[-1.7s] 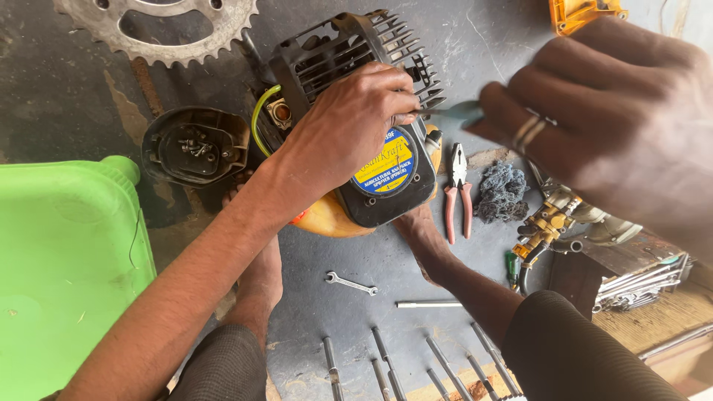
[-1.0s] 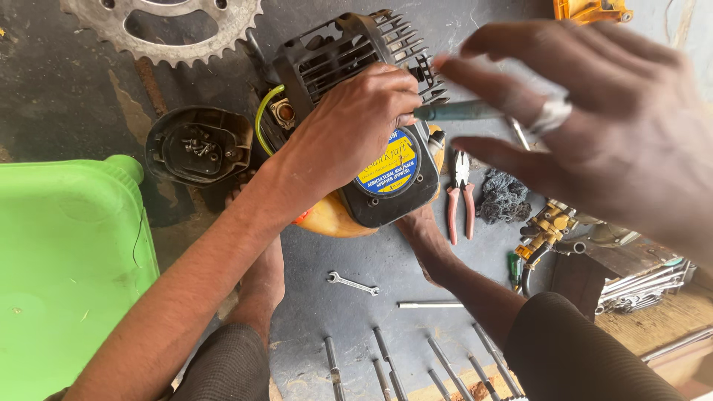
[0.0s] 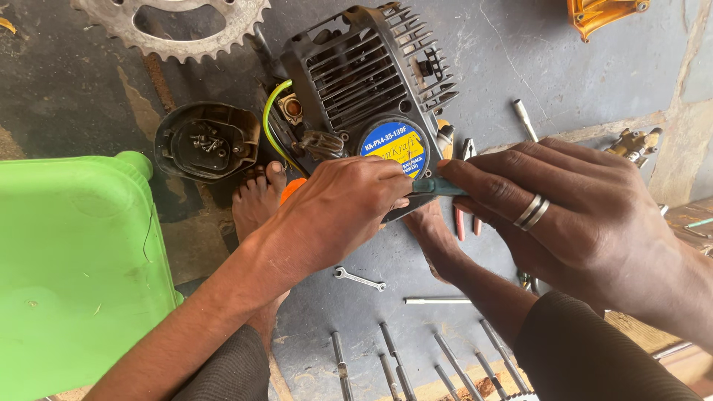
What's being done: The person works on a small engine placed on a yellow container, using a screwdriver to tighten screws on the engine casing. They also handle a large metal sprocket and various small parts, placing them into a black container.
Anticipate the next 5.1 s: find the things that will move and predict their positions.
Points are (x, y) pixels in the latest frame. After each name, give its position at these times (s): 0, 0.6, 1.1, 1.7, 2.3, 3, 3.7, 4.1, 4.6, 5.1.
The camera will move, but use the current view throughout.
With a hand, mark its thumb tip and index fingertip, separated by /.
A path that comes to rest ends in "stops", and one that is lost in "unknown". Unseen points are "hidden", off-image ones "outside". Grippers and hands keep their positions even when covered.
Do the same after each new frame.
teal T-handle screwdriver: (437, 187) (411, 201) (441, 223) (439, 220) (455, 225) (454, 226) (440, 206) (421, 207) (434, 219) (446, 224)
left hand: (387, 205)/(400, 191) (380, 213)/(403, 193) (414, 219)/(428, 216) (398, 214)/(434, 208) (400, 210)/(430, 215) (400, 211)/(432, 215) (394, 208)/(430, 212) (384, 212)/(420, 206) (384, 208)/(420, 207) (385, 207)/(425, 214)
right hand: (462, 210)/(445, 166) (481, 273)/(434, 211) (431, 263)/(432, 207) (468, 284)/(433, 250) (458, 253)/(465, 235) (470, 264)/(478, 237) (467, 262)/(459, 245) (476, 260)/(454, 245) (465, 265)/(435, 234) (451, 259)/(457, 236)

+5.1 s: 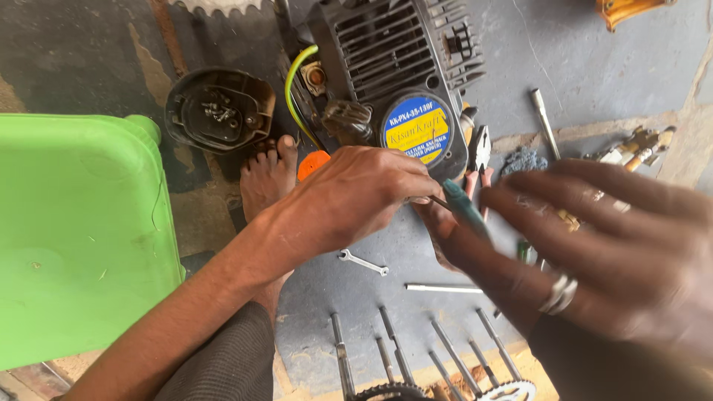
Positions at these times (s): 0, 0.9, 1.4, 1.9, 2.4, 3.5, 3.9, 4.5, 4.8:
teal T-handle screwdriver: (463, 209) (457, 225) (460, 218) (463, 211) (458, 223) (437, 214) (436, 213) (450, 227) (435, 223)
right hand: (472, 244)/(480, 220) (473, 248)/(466, 217) (457, 241)/(475, 221) (435, 243)/(417, 209) (468, 241)/(479, 213) (483, 258)/(488, 235) (490, 256)/(481, 229) (474, 253)/(470, 220) (489, 266)/(458, 242)

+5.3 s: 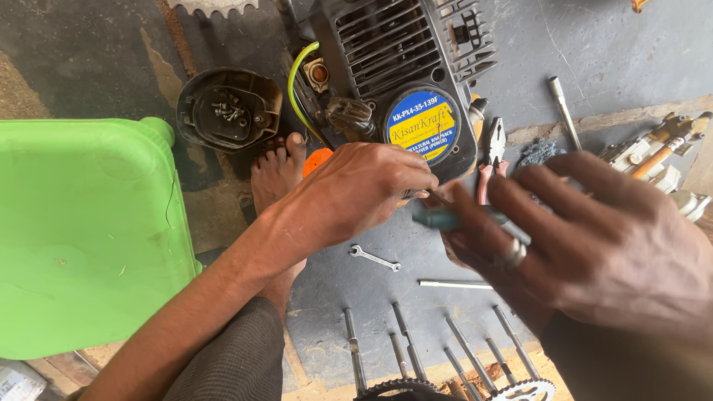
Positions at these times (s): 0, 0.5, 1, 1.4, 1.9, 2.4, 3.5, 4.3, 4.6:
teal T-handle screwdriver: (448, 219) (526, 165) (516, 150) (529, 145) (541, 163) (533, 164) (523, 168) (521, 182) (521, 187)
left hand: (406, 199)/(433, 191) (463, 163)/(498, 154) (461, 158)/(491, 143) (460, 160)/(486, 145) (454, 161)/(484, 148) (464, 168)/(483, 152) (459, 169)/(479, 152) (456, 168)/(478, 153) (452, 166)/(476, 153)
right hand: (462, 243)/(467, 197) (431, 165)/(437, 152) (410, 173)/(432, 147) (405, 168)/(434, 145) (413, 173)/(431, 151) (414, 165)/(443, 141) (408, 159)/(439, 132) (584, 230)/(537, 194) (585, 224)/(540, 189)

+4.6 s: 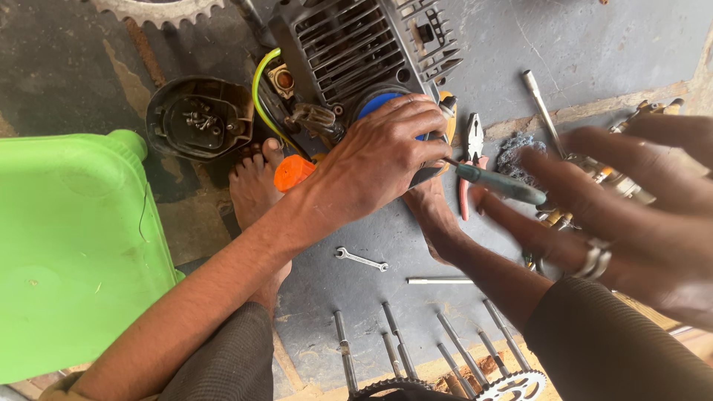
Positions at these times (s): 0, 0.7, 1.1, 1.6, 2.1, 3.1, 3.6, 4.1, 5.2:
teal T-handle screwdriver: (495, 183) (482, 181) (480, 186) (472, 162) (489, 179) (493, 182) (480, 178) (482, 196) (477, 188)
left hand: (429, 164)/(451, 150) (428, 166)/(446, 153) (425, 160)/(445, 154) (442, 173)/(447, 156) (431, 171)/(450, 158) (424, 164)/(447, 156) (421, 158)/(445, 156) stops
right hand: (557, 216)/(510, 184) (520, 222)/(513, 184) (530, 213)/(497, 201) (518, 209)/(512, 190) (542, 220)/(514, 182) (518, 207)/(511, 184) (512, 215)/(516, 188) (534, 213)/(512, 187) (510, 207)/(537, 174)

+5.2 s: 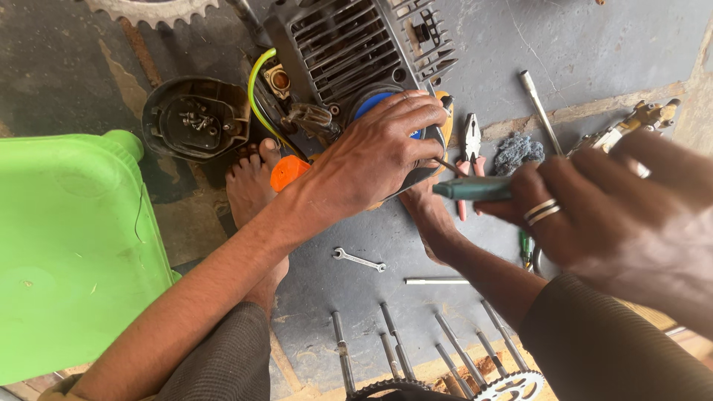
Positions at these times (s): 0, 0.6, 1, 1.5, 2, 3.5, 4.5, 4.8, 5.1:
teal T-handle screwdriver: (474, 188) (475, 178) (453, 160) (410, 171) (461, 209) (403, 204) (498, 128) (534, 99) (523, 80)
left hand: (419, 156)/(439, 156) (425, 172)/(438, 146) (401, 210)/(426, 113) (400, 203)/(425, 103) (380, 212)/(429, 96) (395, 146)/(448, 93) (382, 209)/(444, 100) (394, 211)/(432, 114) (399, 196)/(416, 141)
right hand: (506, 207)/(533, 174) (472, 187)/(506, 179) (419, 187)/(386, 184) (421, 159)/(411, 167) (440, 193)/(426, 216) (367, 210)/(405, 238) (438, 186)/(448, 198) (551, 20)/(588, 99) (502, 1)/(530, 64)

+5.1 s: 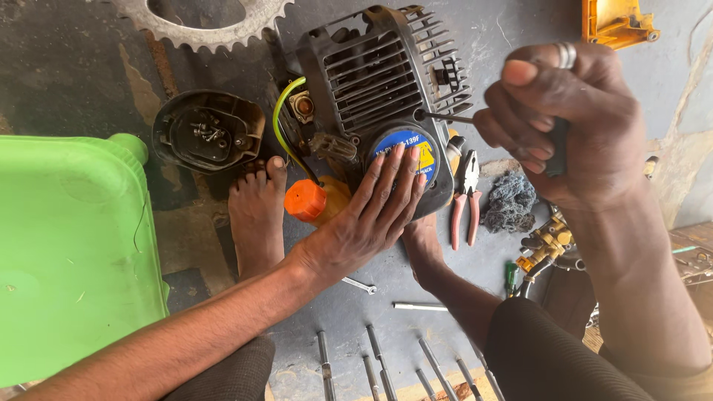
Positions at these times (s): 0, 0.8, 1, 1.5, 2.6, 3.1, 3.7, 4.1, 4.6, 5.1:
teal T-handle screwdriver: (540, 136) (493, 131) (483, 142) (481, 97) (493, 108) (480, 128) (463, 113) (468, 122) (467, 114) (470, 115)
left hand: (400, 222)/(423, 171) (417, 204)/(411, 152) (443, 148)/(437, 109) (438, 118)/(452, 108) (427, 126)/(447, 114) (421, 125)/(446, 110) (416, 119)/(443, 109) (413, 115)/(438, 111) (408, 115)/(434, 106) (410, 111)/(431, 105)
right hand: (529, 65)/(547, 122) (496, 50)/(485, 97) (531, 84)/(495, 122) (480, 123)/(520, 124) (509, 159)/(523, 130) (520, 146)/(525, 122) (492, 153)/(513, 138) (485, 156)/(510, 134) (475, 144)/(503, 119) (526, 140)/(512, 109)

